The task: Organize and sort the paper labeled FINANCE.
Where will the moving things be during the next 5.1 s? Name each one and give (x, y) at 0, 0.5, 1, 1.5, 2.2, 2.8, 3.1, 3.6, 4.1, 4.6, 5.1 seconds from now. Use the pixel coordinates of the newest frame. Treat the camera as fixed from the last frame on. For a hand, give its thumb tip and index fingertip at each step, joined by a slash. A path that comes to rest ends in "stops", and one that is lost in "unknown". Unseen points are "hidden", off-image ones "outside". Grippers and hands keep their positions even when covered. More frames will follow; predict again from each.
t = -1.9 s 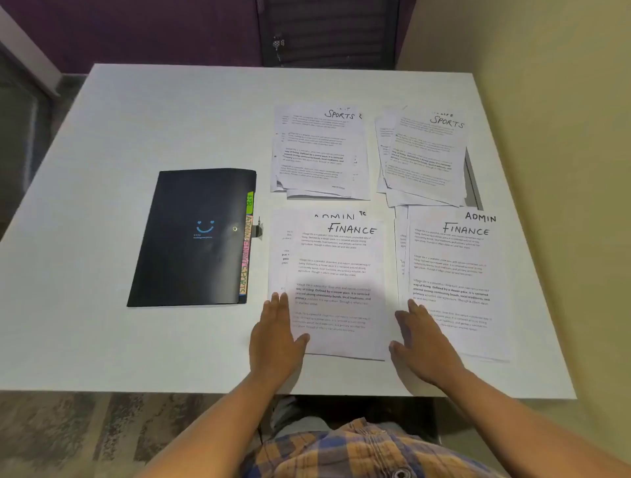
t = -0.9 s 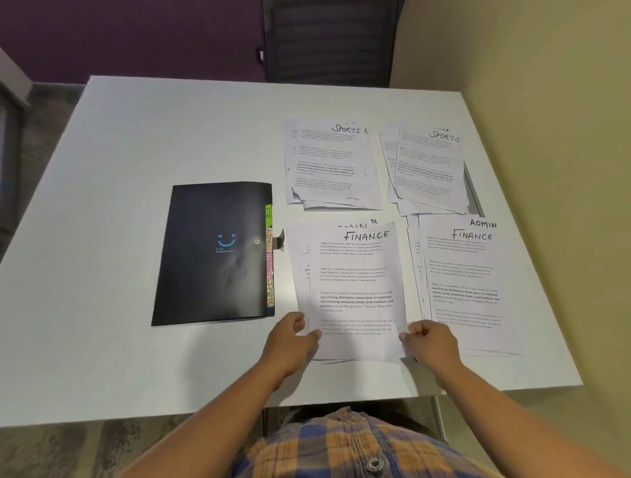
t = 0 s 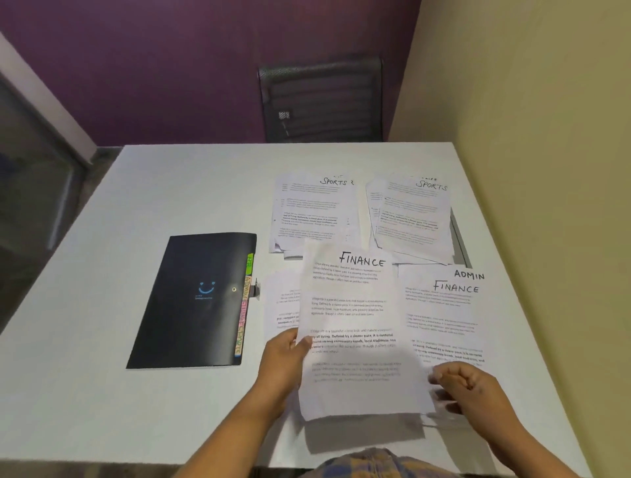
white sheet labeled FINANCE: (357, 328) (368, 335) (350, 327) (348, 316) (329, 302) (371, 226) (400, 228) hidden hidden hidden hidden
white sheet labeled FINANCE: (446, 335) (446, 335) (448, 349) (461, 345) (408, 323) (383, 328) (384, 289) (376, 315) (413, 314) (428, 331) (425, 334)
paper pile with large ADMIN label: (281, 301) (281, 301) (281, 301) (281, 301) (281, 301) (281, 301) (281, 301) (281, 301) (281, 301) (317, 346) (326, 353)
left hand: (310, 335)/(320, 331) (331, 348)/(336, 341) (309, 331)/(319, 328) (311, 319)/(320, 316) (313, 312)/(322, 307) (337, 321)/(342, 312) (340, 302)/(344, 286) (343, 317)/(343, 302) (293, 332)/(264, 336) (300, 341)/(296, 343) (293, 351)/(292, 339)
right hand: (439, 376)/(433, 381) (481, 370)/(506, 369) (489, 387)/(496, 384) (518, 384)/(513, 383) (456, 367)/(453, 369) (416, 348)/(407, 336) (414, 313)/(418, 302) (401, 330)/(410, 329) (449, 331)/(443, 330) (457, 353)/(452, 353) (455, 355)/(451, 355)

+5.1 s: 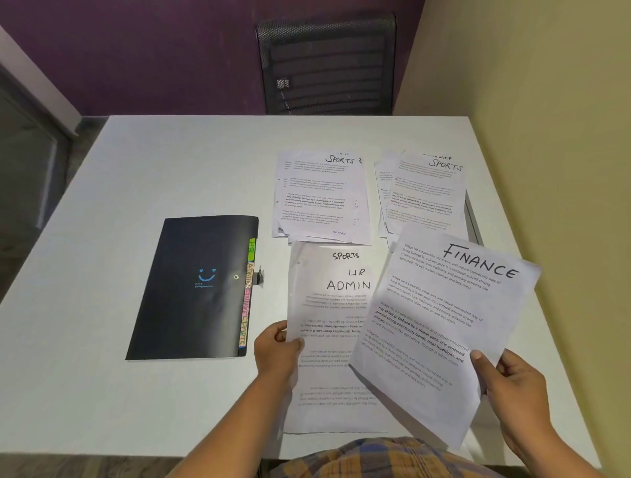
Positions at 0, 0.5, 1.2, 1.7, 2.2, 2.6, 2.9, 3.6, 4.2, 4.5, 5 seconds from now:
white sheet labeled FINANCE: (441, 330) (437, 324) (368, 319) (347, 320) (358, 319) (357, 318) (357, 305) (340, 302) (361, 226) (355, 215) (343, 237)
paper pile with large ADMIN label: (333, 345) (319, 335) (335, 347) stops
paper pile with small ADMIN label: (508, 308) (508, 308) (508, 308) (508, 308) (464, 339) (456, 344) (461, 339) stops
left hand: (300, 344)/(298, 332) (273, 309)/(279, 341) (330, 299)/(339, 308) (310, 302)/(316, 309) (319, 299)/(324, 303) (316, 298)/(325, 306) (315, 302)/(329, 307) (309, 299)/(313, 289) (321, 242)/(327, 238) (317, 227)/(321, 221) (320, 244)/(323, 245)
right hand: (474, 354)/(469, 353) (471, 349)/(470, 356) (443, 329)/(443, 325) (470, 365)/(494, 373) (510, 377)/(505, 367) (493, 356)/(509, 346) (391, 320)/(392, 306) (379, 317)/(373, 308) (418, 229)/(416, 231) (445, 216)/(464, 227) (443, 219)/(457, 220)

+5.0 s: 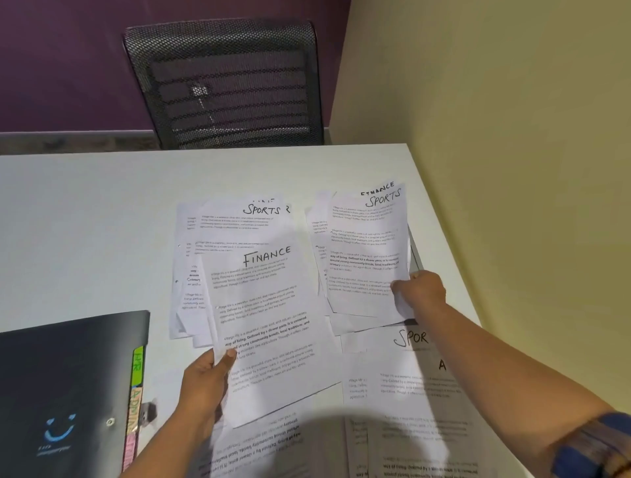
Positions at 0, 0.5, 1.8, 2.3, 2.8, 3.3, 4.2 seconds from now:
white sheet with bold FINANCE label: (375, 190) (370, 196) (415, 258) (442, 237) (459, 258) (349, 477) (346, 458)
paper pile with SPORTS label: (367, 254) (360, 261) (350, 273) stops
left hand: (237, 347)/(241, 346) (233, 352)/(238, 350) (235, 357)/(238, 348) (234, 357)/(240, 351) (229, 369)/(232, 358) outside/(255, 460) outside
right hand: (390, 285)/(406, 280) (396, 283)/(403, 283) (425, 276)/(426, 276) (497, 245)/(487, 245) (522, 327)/(521, 326) outside/(388, 451) (356, 467)/(372, 455)

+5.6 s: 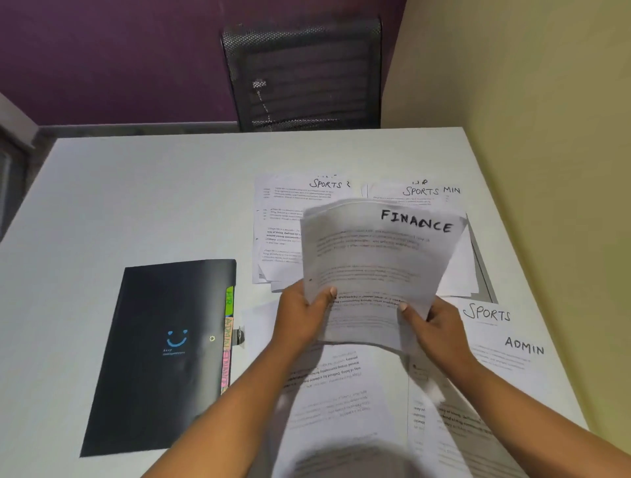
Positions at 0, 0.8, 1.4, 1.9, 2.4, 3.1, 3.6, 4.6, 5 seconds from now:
white sheet with bold FINANCE label: (375, 276) (383, 260) (383, 260) (382, 260) (383, 258) (383, 259) (382, 259) (387, 247) (421, 194)
white sheet labeled FINANCE: hidden hidden hidden hidden hidden hidden (294, 211) (252, 161) (378, 309)
paper pile with SPORTS label: (291, 225) (303, 229) (311, 223) (302, 231) (305, 237) (311, 242) (319, 252) (297, 238) (297, 238)
left hand: (333, 286)/(332, 281) (289, 247)/(261, 247) (289, 230)/(287, 247) (283, 236)/(281, 244) (278, 249)/(269, 233) (277, 252)/(288, 240) (301, 239)/(280, 233) (203, 177)/(215, 178) (316, 326)/(311, 308)
right hand: (400, 306)/(397, 300) (410, 270)/(410, 272) (410, 269)/(410, 268) (408, 269)/(408, 269) (407, 269)/(407, 266) (408, 267)/(409, 268) (408, 268)/(409, 269) (411, 262)/(410, 260) (411, 306)/(402, 306)

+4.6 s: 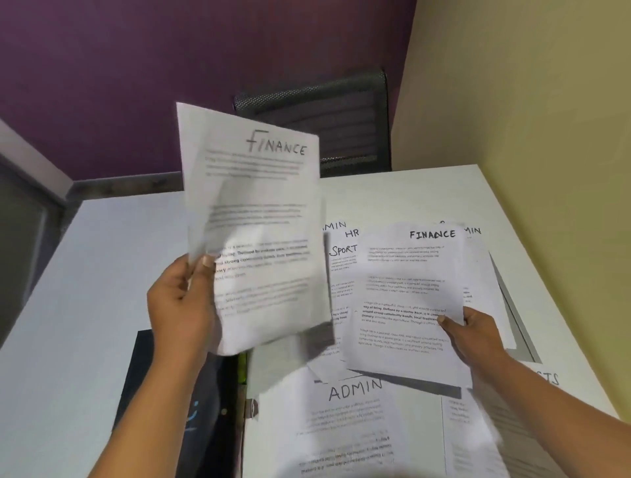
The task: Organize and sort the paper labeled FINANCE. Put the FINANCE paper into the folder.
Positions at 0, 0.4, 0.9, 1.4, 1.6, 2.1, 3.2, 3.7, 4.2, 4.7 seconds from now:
white sheet with bold FINANCE label: (409, 301) (445, 260) hidden hidden hidden hidden hidden hidden hidden hidden
white sheet labeled FINANCE: (259, 232) (406, 395) outside outside outside outside outside outside outside outside
black folder with smiley face: (197, 414) (197, 414) (197, 414) (197, 414) (197, 414) (197, 414) (197, 414) (197, 414) (167, 412) (148, 405)
left hand: (208, 254)/(221, 253) (334, 420)/(328, 397) outside outside outside outside outside/(280, 470) outside/(194, 471) outside/(211, 447) outside/(152, 453)
right hand: (438, 319)/(437, 315) (445, 387)/(434, 387) (520, 468)/(451, 457) outside outside/(453, 470) outside outside outside outside outside

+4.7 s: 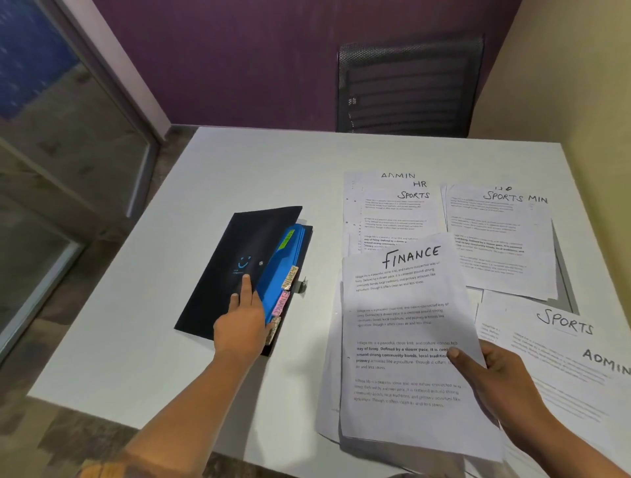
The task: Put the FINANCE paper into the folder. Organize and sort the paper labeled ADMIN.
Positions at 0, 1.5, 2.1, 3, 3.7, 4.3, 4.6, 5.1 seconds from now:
white sheet labeled FINANCE: (412, 340) (321, 275) (295, 271) (272, 271) hidden hidden hidden hidden
black folder with smiley face: (240, 274) (242, 280) (242, 283) (262, 276) (257, 294) stops
paper pile with large ADMIN label: (330, 370) (330, 370) (330, 370) (330, 370) (330, 370) (330, 370) (411, 384) (427, 387)
paper pile with small ADMIN label: (562, 384) (562, 384) (562, 384) (562, 384) (562, 384) (562, 384) (553, 425) (557, 427)
left hand: (268, 323)/(249, 291) (247, 319)/(252, 284) (252, 312)/(258, 287) (261, 306)/(263, 276) (303, 364)/(298, 332) (351, 380)/(325, 360) (346, 388)/(328, 373) (330, 375)/(335, 395)
right hand: (449, 348)/(441, 348) (361, 272)/(355, 266) (329, 272)/(327, 263) (289, 285)/(289, 279) (441, 433)/(436, 428) (557, 464)/(557, 457) (620, 469)/outside (619, 456)/outside

